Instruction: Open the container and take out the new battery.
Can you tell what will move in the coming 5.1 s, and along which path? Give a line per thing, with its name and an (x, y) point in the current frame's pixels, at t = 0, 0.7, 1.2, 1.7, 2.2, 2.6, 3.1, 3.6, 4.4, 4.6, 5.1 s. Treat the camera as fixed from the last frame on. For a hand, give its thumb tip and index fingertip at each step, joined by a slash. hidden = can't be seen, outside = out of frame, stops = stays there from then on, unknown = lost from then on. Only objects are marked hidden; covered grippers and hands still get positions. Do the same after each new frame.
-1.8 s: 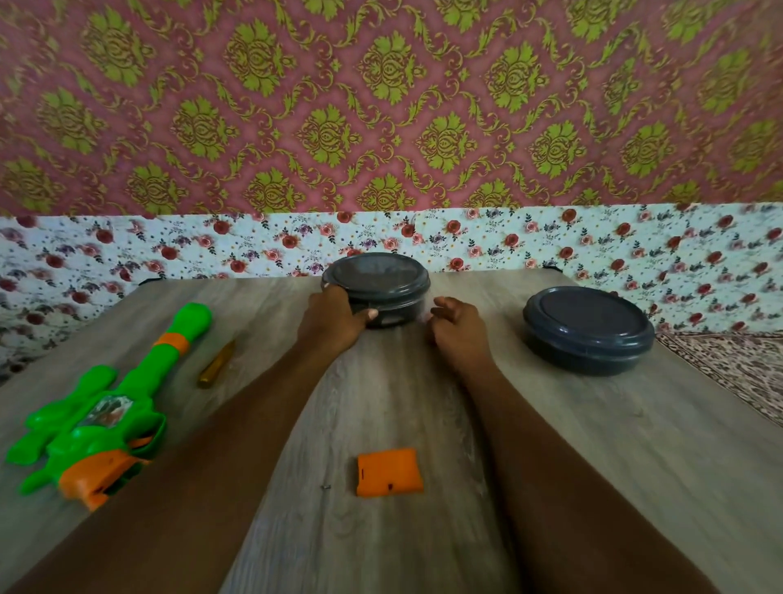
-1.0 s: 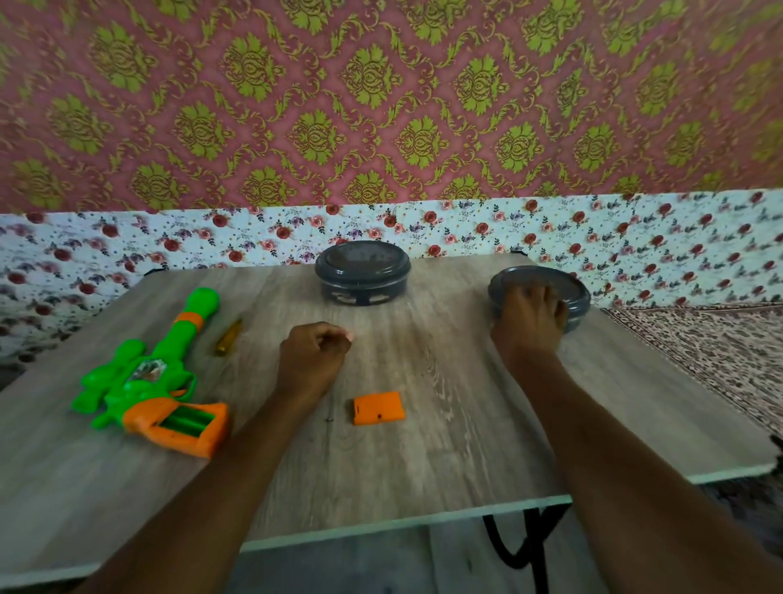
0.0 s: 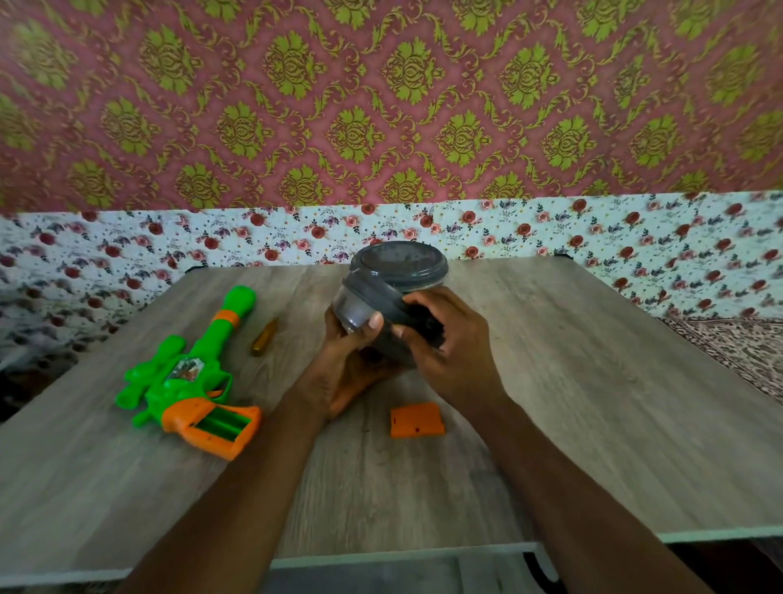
clear plastic container: (377, 326) (374, 326) (374, 326) (380, 322) (377, 323) (388, 329) (397, 329) (399, 328) (493, 307) (507, 308) (499, 300)
dark round lid: (391, 303) (382, 300) (381, 295) (386, 292) (386, 294) (436, 291) (499, 284) (508, 307) (523, 312) stops
left hand: (390, 322)/(374, 293) (382, 317)/(368, 290) (388, 320)/(364, 300) (390, 317)/(368, 303) (389, 316)/(368, 301) (397, 335)/(366, 298) (401, 355)/(375, 293) (406, 357)/(377, 291) (519, 316)/(476, 237) (536, 320)/(513, 242) (516, 322)/(488, 234)
right hand: (399, 323)/(410, 299) (420, 326)/(417, 289) (429, 325)/(423, 292) (428, 323)/(424, 289) (429, 327)/(426, 285) (472, 289)/(478, 272) (529, 294)/(527, 280) (498, 334)/(493, 315) (508, 322)/(479, 321) (500, 327)/(483, 324) (492, 336)/(484, 331)

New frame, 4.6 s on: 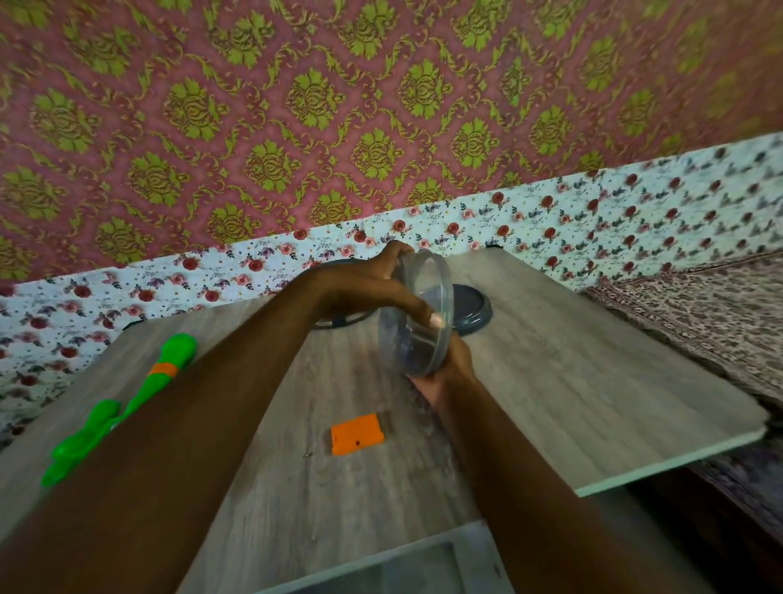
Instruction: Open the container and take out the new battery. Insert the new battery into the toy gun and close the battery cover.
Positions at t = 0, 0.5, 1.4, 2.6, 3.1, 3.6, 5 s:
clear plastic container: (417, 312) (403, 307) (353, 339) (365, 345) stops
green and orange toy gun: (116, 416) (116, 416) (116, 416) (119, 435) (107, 441) (109, 438) (127, 426)
blue AA battery: hidden hidden hidden (244, 414) (199, 451) (192, 450) (171, 463)
blue AA battery: hidden hidden hidden (252, 387) (216, 416) (210, 416) (219, 434)
left hand: (440, 319)/(420, 249) (421, 325)/(391, 246) (363, 377)/(315, 309) (143, 448)/(116, 434) (145, 446)/(42, 462) (139, 432)/(86, 461) (133, 422)/(74, 450)
right hand: (427, 329)/(415, 328) (421, 338)/(415, 334) (447, 323)/(441, 320) (237, 387)/(232, 391) (186, 418)/(197, 426) (190, 419)/(181, 431) (178, 451)/(184, 441)

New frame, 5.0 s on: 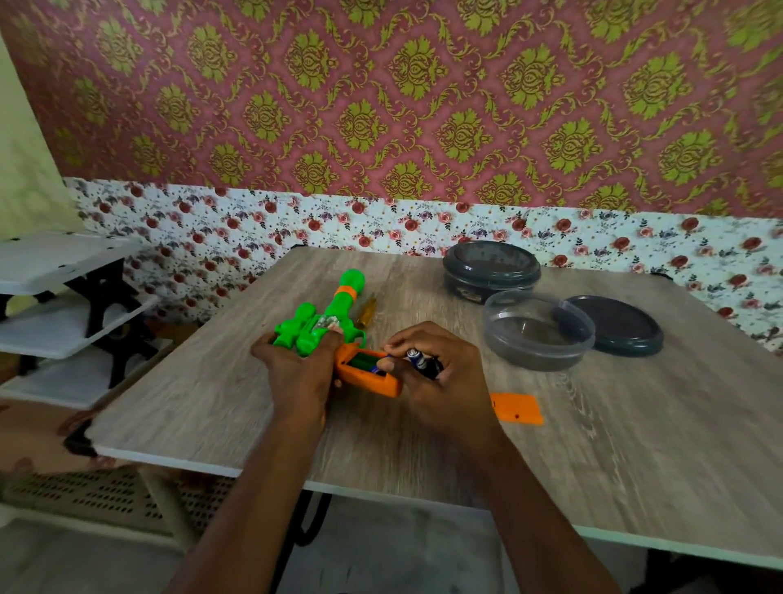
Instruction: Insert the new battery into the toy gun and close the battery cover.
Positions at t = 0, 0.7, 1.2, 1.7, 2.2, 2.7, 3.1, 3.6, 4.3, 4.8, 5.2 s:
green and orange toy gun: (327, 327) (325, 326) (315, 325) (311, 325) (323, 314) (313, 319) (309, 327) stops
blue AA battery: (377, 369) (364, 361) (345, 346) (347, 341) (350, 348) (352, 332) hidden hidden hidden hidden hidden
blue AA battery: (418, 360) (374, 329) (426, 332) (386, 318) (377, 302) (379, 295) (369, 333) (370, 340) (392, 336) (381, 348) (381, 349)
blue AA battery: (432, 366) hidden hidden hidden hidden hidden hidden hidden (433, 324) hidden hidden
left hand: (334, 325)/(285, 331) (326, 326)/(284, 335) (314, 323)/(281, 343) (310, 322)/(293, 336) (327, 323)/(330, 320) (325, 319)/(330, 312) (335, 329)/(337, 324) (340, 330)/(343, 328) stops
right hand: (384, 361)/(390, 356) (348, 350)/(374, 339) (419, 326)/(400, 336) (397, 315)/(382, 321) (390, 296)/(381, 299) (392, 282)/(387, 291) (373, 322)/(375, 310) (374, 325)/(377, 325) (391, 334)/(391, 323) (389, 342)/(385, 337) (382, 333)/(406, 332)

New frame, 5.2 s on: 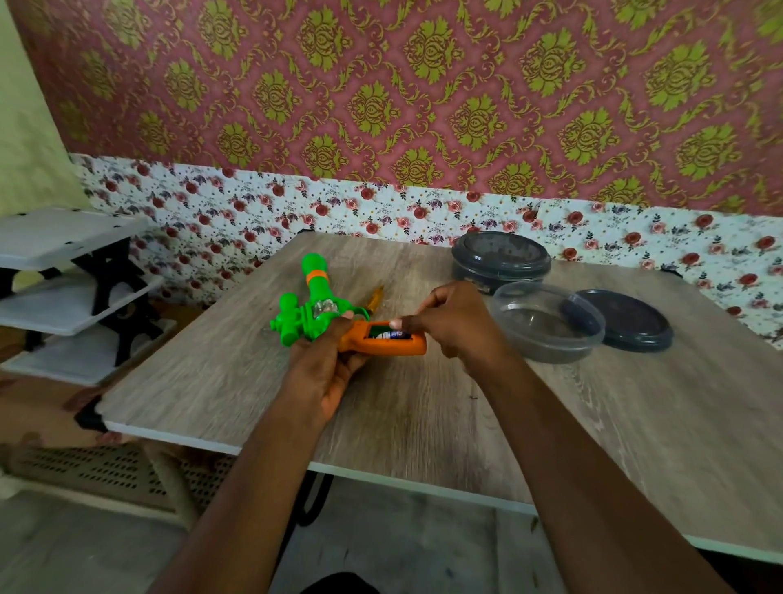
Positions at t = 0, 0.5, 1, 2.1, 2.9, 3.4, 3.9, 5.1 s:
green and orange toy gun: (323, 310) (326, 310) (331, 311) (338, 311) (341, 312) stops
blue AA battery: (390, 336) (386, 341) (393, 343) (394, 349) (395, 356) (392, 358) hidden (395, 359)
blue AA battery: hidden hidden (465, 338) (458, 338) (426, 314) (403, 334) (396, 348) (399, 354)
left hand: (353, 316)/(350, 311) (357, 318)/(351, 311) (361, 321)/(356, 313) (365, 325)/(359, 314) stops
right hand: (392, 320)/(416, 320) (394, 335)/(427, 327) (456, 336)/(427, 314) (466, 327)/(448, 309) (415, 305)/(426, 308) (402, 334)/(393, 322) (398, 345)/(384, 331) (491, 364)/(479, 350)

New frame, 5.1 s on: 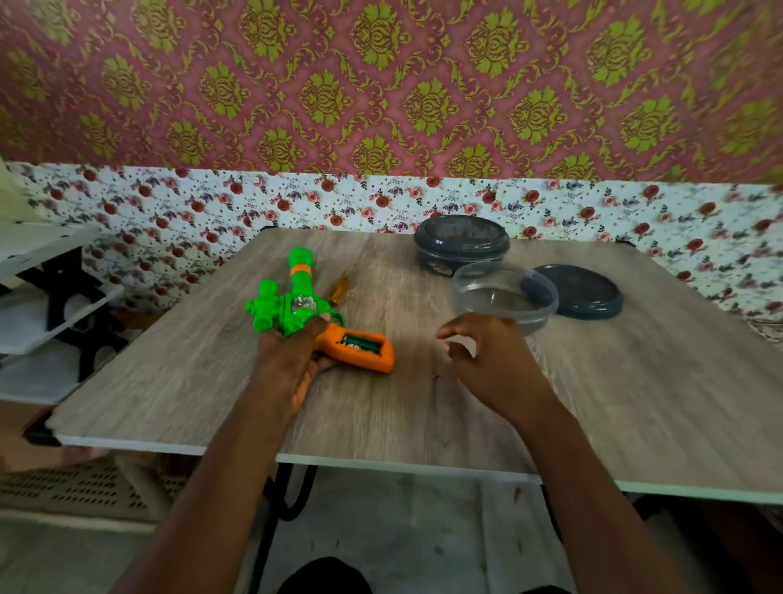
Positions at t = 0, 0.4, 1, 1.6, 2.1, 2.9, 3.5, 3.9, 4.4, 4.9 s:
orange battery cover: hidden (483, 370) (383, 322) (359, 338) (354, 349) (351, 339) stops
tiny screw: (437, 376) (437, 376) (437, 376) (437, 376) (437, 376) (437, 376) (437, 376) (433, 379) (364, 317) (357, 343)
left hand: (327, 317)/(313, 305) (327, 315)/(313, 303) (330, 315)/(319, 306) (331, 316)/(322, 307) (330, 317)/(327, 310) (328, 318)/(324, 312) (326, 315)/(313, 307) (326, 315)/(311, 307) (328, 315)/(320, 306) (338, 325)/(330, 314)
right hand: (449, 343)/(436, 331) (480, 377)/(477, 354) (382, 322)/(385, 307) (362, 350)/(368, 322) (350, 363)/(354, 339) (359, 341)/(359, 325) (436, 368)/(434, 358) (439, 375)/(436, 376) (371, 316)/(362, 318) (358, 341)/(360, 335)

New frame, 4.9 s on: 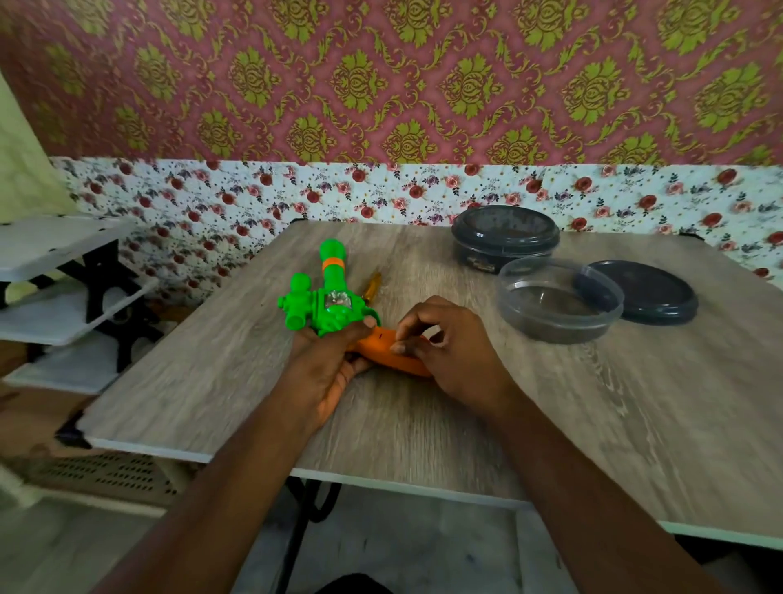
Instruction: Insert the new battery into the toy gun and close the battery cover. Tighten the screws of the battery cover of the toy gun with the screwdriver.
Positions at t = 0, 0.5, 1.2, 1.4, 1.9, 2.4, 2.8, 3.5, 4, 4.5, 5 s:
amber-handled screwdriver: (372, 287) (372, 287) (372, 287) (372, 287) (372, 287) (372, 287) (372, 287) (372, 287) (369, 290) (375, 285) (432, 275)
left hand: (374, 327)/(364, 313) (372, 325)/(360, 309) (372, 326)/(360, 312) (372, 326)/(361, 311) (373, 326)/(360, 311) (373, 328)/(364, 312) (372, 327)/(362, 310) (370, 325)/(355, 310) (363, 321)/(347, 310) (365, 323)/(350, 313) (369, 325)/(363, 313)
right hand: (396, 345)/(398, 339) (390, 349)/(397, 342) (387, 347)/(395, 342) (388, 350)/(396, 341) (386, 360)/(394, 344) (392, 358)/(403, 345) (387, 358)/(396, 344) (400, 310)/(404, 313) (393, 296)/(363, 290) (402, 288)/(375, 274) (433, 282)/(432, 268)

